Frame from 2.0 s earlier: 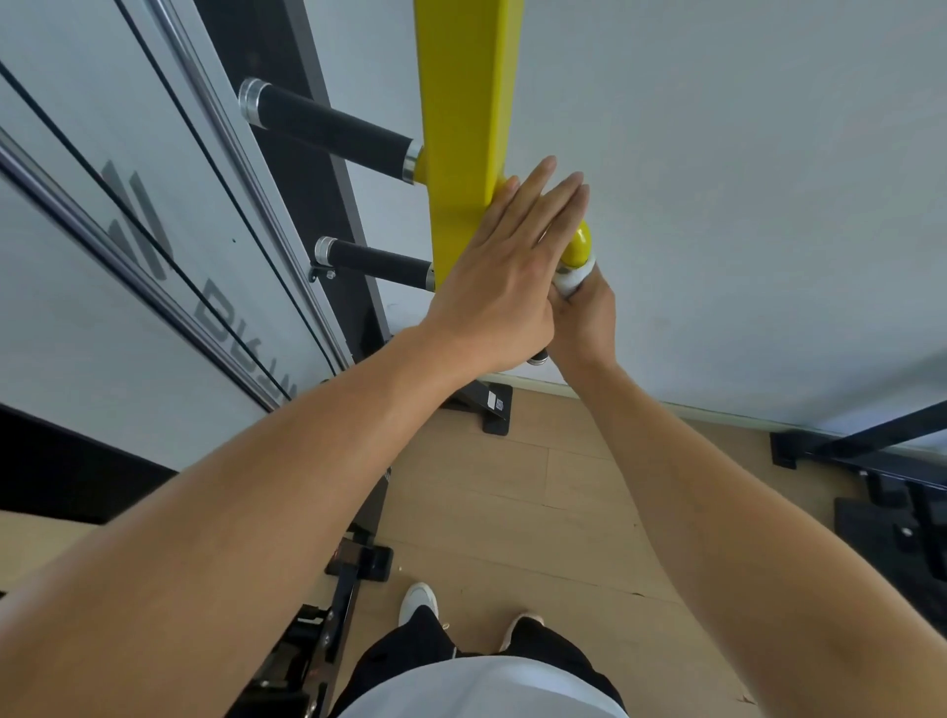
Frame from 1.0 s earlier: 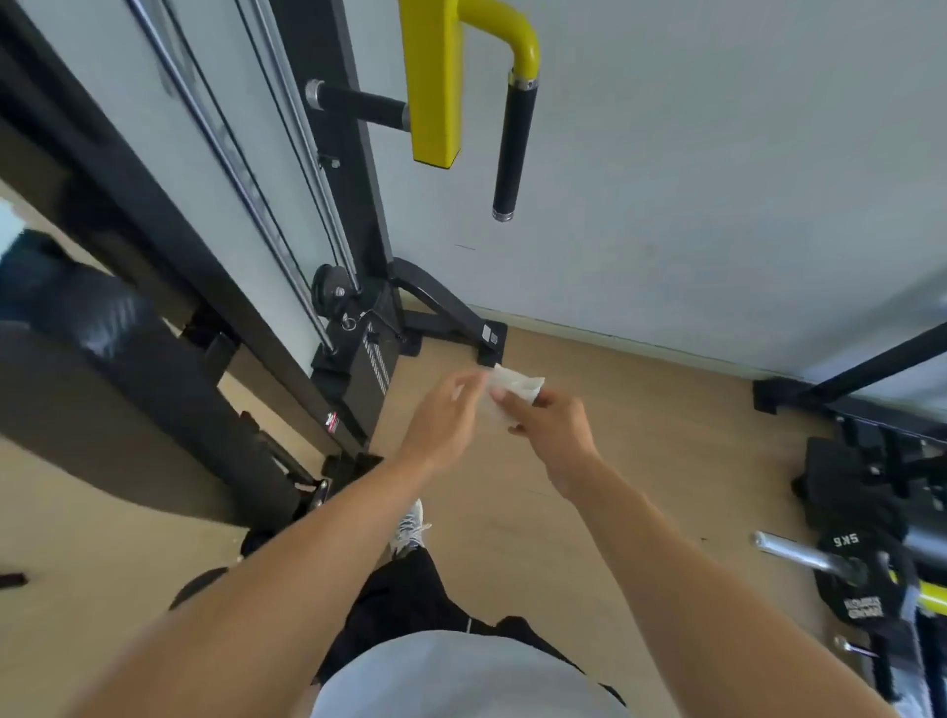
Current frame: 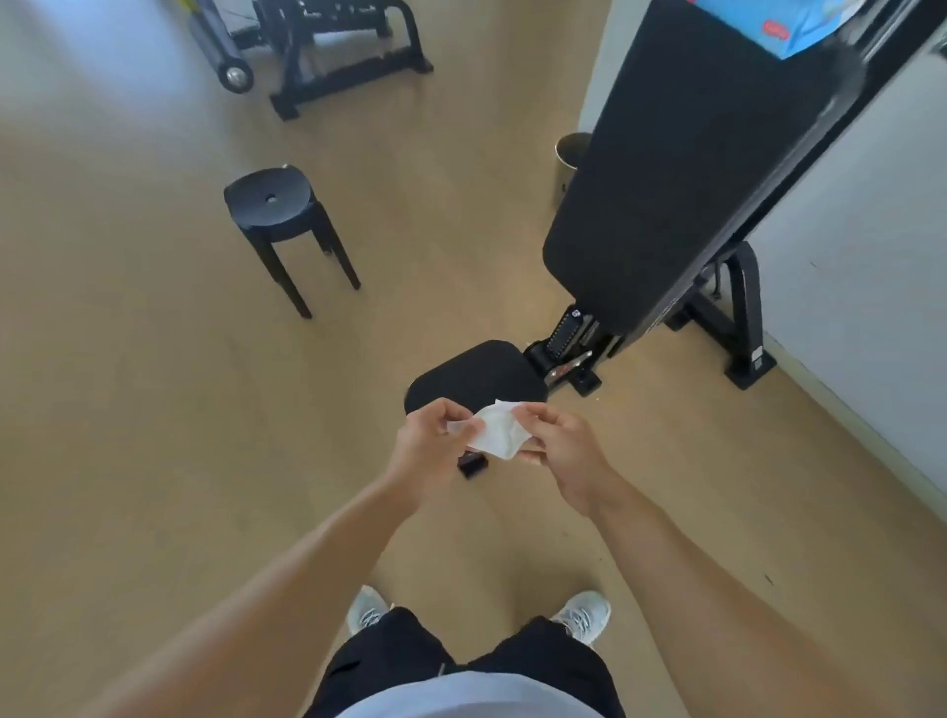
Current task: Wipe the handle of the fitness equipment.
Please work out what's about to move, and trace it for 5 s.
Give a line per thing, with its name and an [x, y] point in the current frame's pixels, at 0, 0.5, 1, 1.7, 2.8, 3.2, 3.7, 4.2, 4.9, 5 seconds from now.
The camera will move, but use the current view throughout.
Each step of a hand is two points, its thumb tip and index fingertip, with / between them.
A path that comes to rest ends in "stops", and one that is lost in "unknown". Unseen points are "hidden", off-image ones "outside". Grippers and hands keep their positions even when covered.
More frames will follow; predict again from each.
white cleaning wipe: [499, 429] [326, 380] [328, 175] [402, 15] outside outside outside outside outside outside
left hand: [474, 426]/[470, 434] [308, 372]/[308, 382] [322, 162]/[323, 184] [394, 3]/[408, 3] outside outside outside outside outside outside
right hand: [517, 413]/[504, 414] [344, 366]/[335, 372] [335, 150]/[335, 161] outside/[405, 12] outside outside outside outside outside outside

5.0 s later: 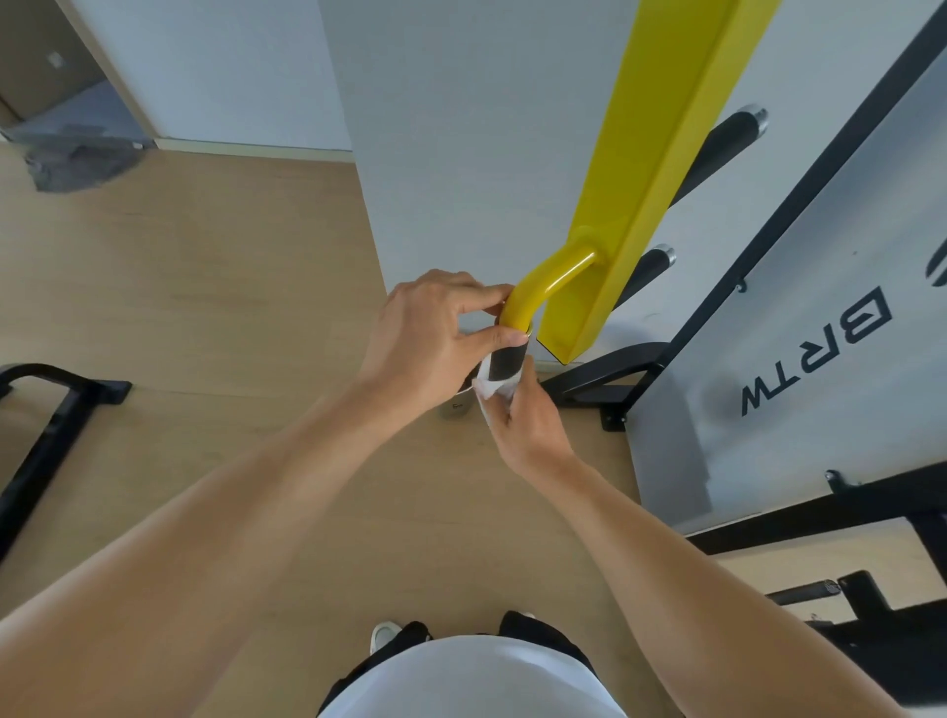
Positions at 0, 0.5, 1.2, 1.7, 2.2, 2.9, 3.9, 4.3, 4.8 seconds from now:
white cleaning wipe: [494, 386] [505, 406] [514, 431] [543, 405] [518, 393] [647, 412] [598, 282] [584, 284] [592, 276]
left hand: [528, 324]/[524, 300] [537, 339]/[536, 311] [557, 378]/[559, 346] [521, 333]/[526, 325] [550, 368]/[556, 337] [625, 310]/[587, 215] [654, 184]/[566, 161] [648, 187]/[550, 171] [643, 181]/[542, 164]
right hand: [480, 383]/[493, 364] [485, 402]/[493, 406] [506, 389]/[520, 422] [512, 378]/[531, 409] [501, 364]/[514, 384] [656, 406]/[655, 404] [605, 297]/[582, 264] [613, 301]/[587, 278] [600, 288]/[579, 258]

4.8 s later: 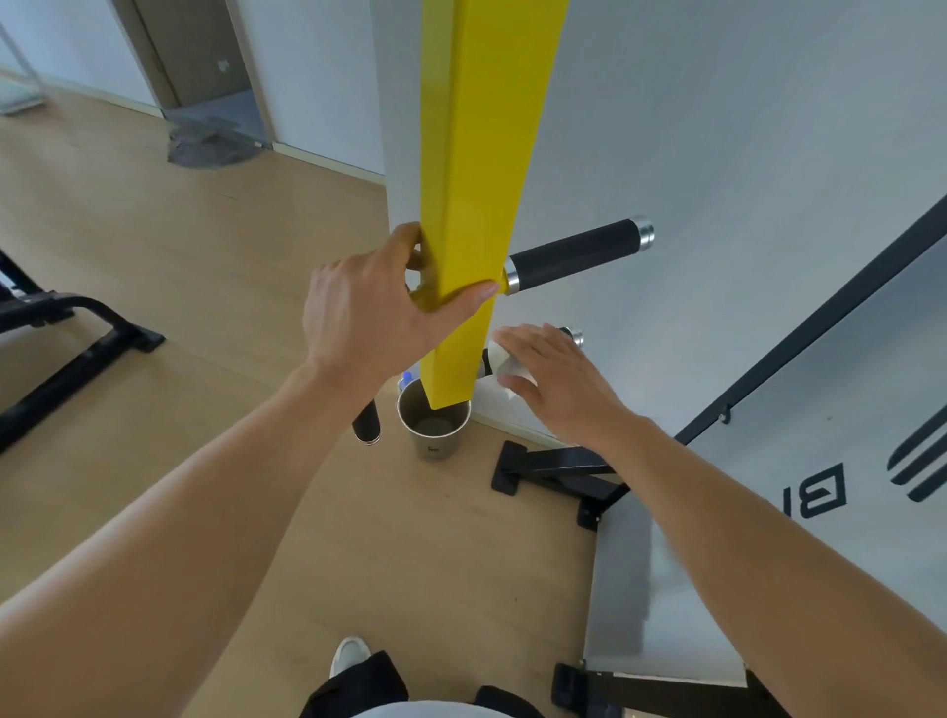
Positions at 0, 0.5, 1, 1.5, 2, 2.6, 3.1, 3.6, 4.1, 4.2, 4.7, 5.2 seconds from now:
white cleaning wipe: [505, 360] [530, 344] [537, 344] [526, 354] [549, 346] [605, 358] [544, 220] [516, 265] [521, 270] [566, 257] [560, 259] [525, 274]
left hand: [491, 280]/[426, 240] [490, 278]/[422, 233] [492, 280]/[421, 241] [496, 286]/[427, 245] [503, 286]/[430, 240] [494, 288]/[431, 242] [490, 283]/[427, 239] [487, 278]/[426, 236] [483, 280]/[423, 236] [492, 278]/[430, 238] [490, 278]/[418, 198] [480, 281]/[409, 197]
right hand: [507, 374]/[500, 338] [539, 369]/[543, 332] [543, 362]/[555, 330] [526, 374]/[541, 344] [563, 361]/[565, 339] [619, 360]/[611, 346] [537, 236]/[539, 241] [522, 284]/[516, 241] [534, 276]/[543, 241] [573, 258]/[589, 226] [584, 242]/[588, 228] [548, 261]/[548, 241]

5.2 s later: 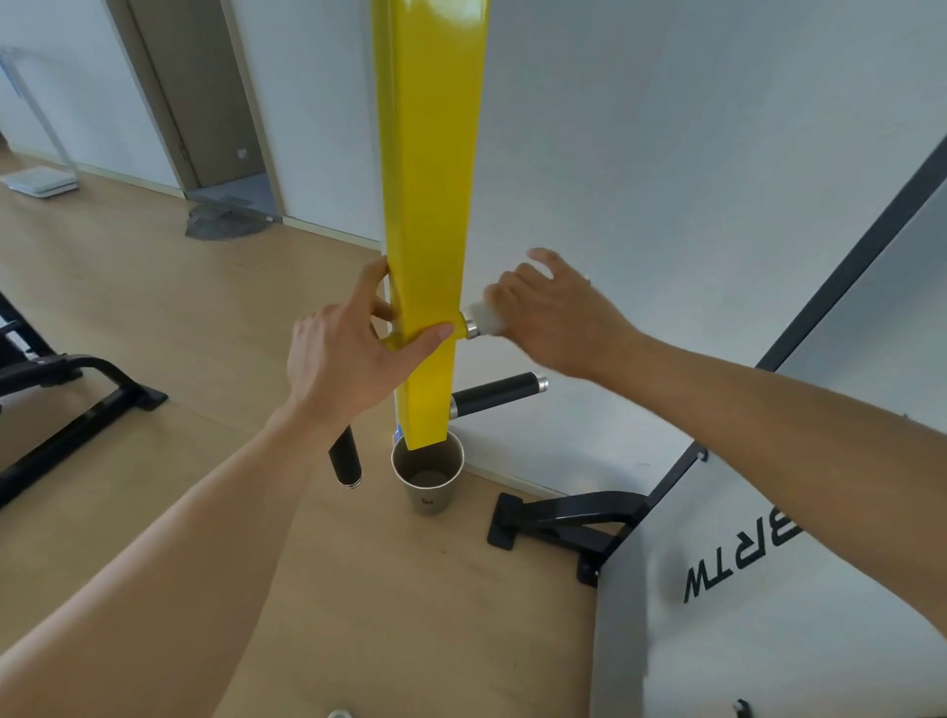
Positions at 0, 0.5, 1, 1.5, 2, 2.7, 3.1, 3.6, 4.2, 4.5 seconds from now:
white cleaning wipe: [488, 317] [468, 331] [495, 318] [529, 313] [535, 303] [537, 305] [473, 338] [498, 328] [580, 299] [548, 475]
left hand: [443, 320]/[386, 255] [449, 321]/[391, 257] [455, 319]/[398, 255] [458, 323]/[399, 256] [455, 321]/[399, 252] [456, 323]/[398, 259] [452, 330]/[393, 263] [460, 330]/[398, 260] [461, 339]/[402, 274] [431, 307]/[410, 301]
right hand: [507, 305]/[507, 290] [487, 318]/[478, 310] [525, 304]/[515, 291] [514, 344]/[536, 290] [536, 308]/[547, 279] [547, 299]/[559, 275] [477, 330]/[479, 309] [506, 319]/[514, 295] [609, 290]/[607, 280] [544, 477]/[541, 490]

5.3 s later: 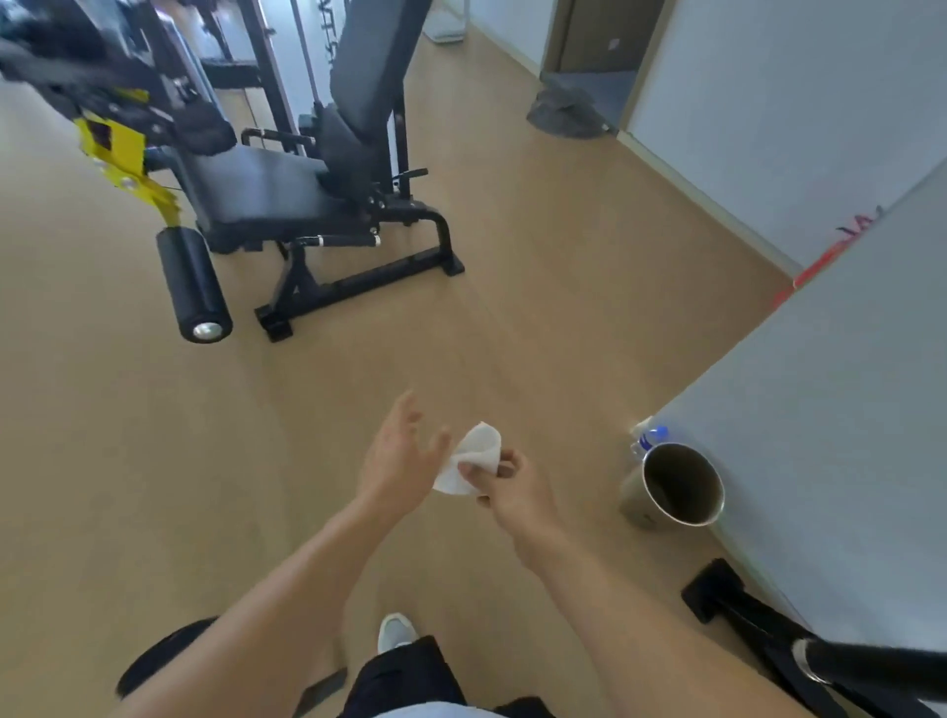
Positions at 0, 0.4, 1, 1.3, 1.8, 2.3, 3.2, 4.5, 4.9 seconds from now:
white cleaning wipe: [471, 459] [365, 309] [334, 167] [287, 138] [202, 69] [158, 16] [162, 52] [154, 39] [163, 40]
left hand: [451, 425]/[414, 389] [344, 313]/[352, 323] [316, 173]/[320, 180] [257, 138]/[261, 145] [198, 66]/[181, 72] [150, 51]/[145, 49] [133, 39]/[130, 34] [133, 50]/[135, 46] [162, 50]/[144, 52]
right hand: [461, 468]/[471, 463] [368, 298]/[364, 312] [337, 165]/[336, 174] [305, 145]/[288, 136] [206, 48]/[203, 55] [166, 14]/[165, 30] [141, 45]/[150, 55] [138, 36]/[142, 37] [170, 22]/[156, 34]

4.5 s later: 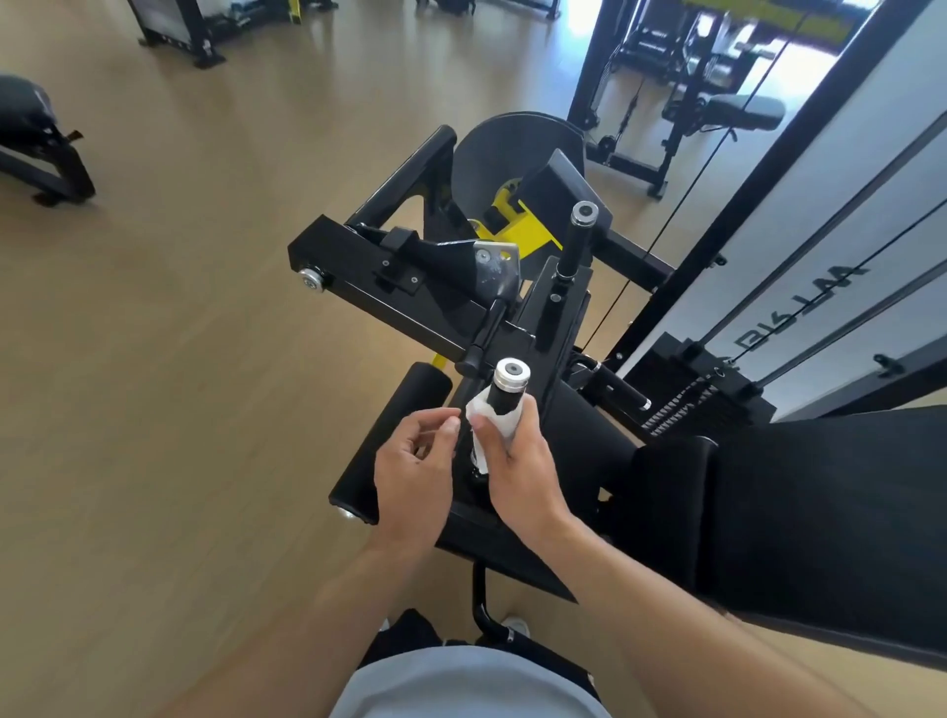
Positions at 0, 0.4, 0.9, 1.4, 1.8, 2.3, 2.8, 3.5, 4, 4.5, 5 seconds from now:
white cleaning wipe: [493, 423] [498, 449] [505, 410] [510, 383] [503, 417] [497, 430] [498, 429] [549, 438] [595, 395] [637, 263] [567, 252]
left hand: [448, 420]/[458, 411] [485, 452]/[461, 430] [501, 436]/[494, 388] [506, 400]/[499, 364] [507, 424]/[500, 388] [501, 437]/[495, 405] [507, 433]/[500, 405] [517, 480]/[498, 450] [575, 300]/[562, 276] [607, 190]/[590, 176] [570, 164]/[550, 185]
right hand: [472, 413]/[482, 403] [534, 438]/[503, 417] [517, 427]/[499, 398] [506, 419]/[520, 368] [492, 434]/[489, 403] [490, 444]/[487, 414] [490, 442]/[494, 419] [562, 438]/[562, 445] [593, 386]/[591, 378] [637, 246]/[638, 248] [562, 258]/[561, 230]

